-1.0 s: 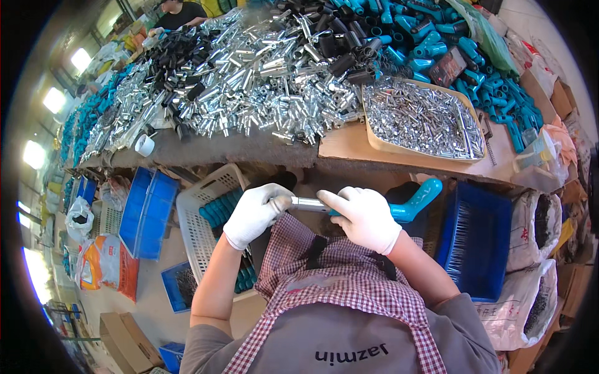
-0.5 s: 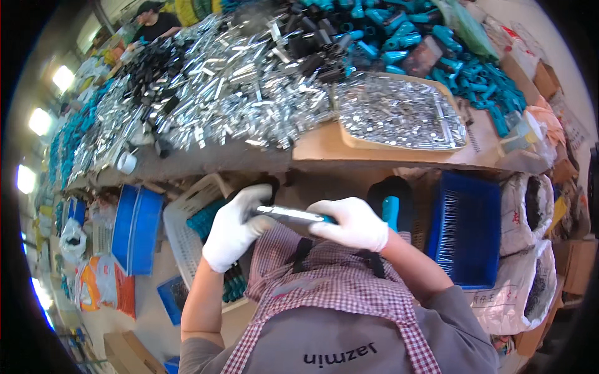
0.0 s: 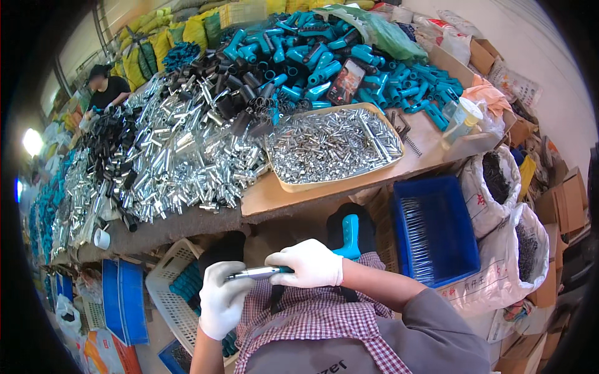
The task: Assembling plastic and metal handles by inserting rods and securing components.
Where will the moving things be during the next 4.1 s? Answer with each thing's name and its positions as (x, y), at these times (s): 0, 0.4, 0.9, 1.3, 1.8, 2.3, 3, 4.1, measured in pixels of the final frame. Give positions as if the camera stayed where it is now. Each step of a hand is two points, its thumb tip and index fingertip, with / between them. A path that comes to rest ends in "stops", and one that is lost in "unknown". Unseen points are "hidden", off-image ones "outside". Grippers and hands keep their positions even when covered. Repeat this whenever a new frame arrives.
teal and black handle with metal tip: (298, 268) (298, 269) (285, 259) (289, 275) (295, 278) hidden hidden (186, 319)
left hand: (248, 290)/(241, 275) (239, 281)/(240, 271) (267, 306)/(259, 267) (278, 277)/(273, 253) (289, 272)/(277, 255) (295, 262)/(289, 259) (298, 260)/(295, 258) (195, 340)/(202, 341)
right hand: (274, 282)/(272, 265) (277, 281)/(275, 263) (340, 184)/(327, 195) (294, 249)/(292, 250) (295, 272)/(295, 267) (283, 245)/(286, 244) (290, 240)/(289, 237) (271, 229)/(274, 234)

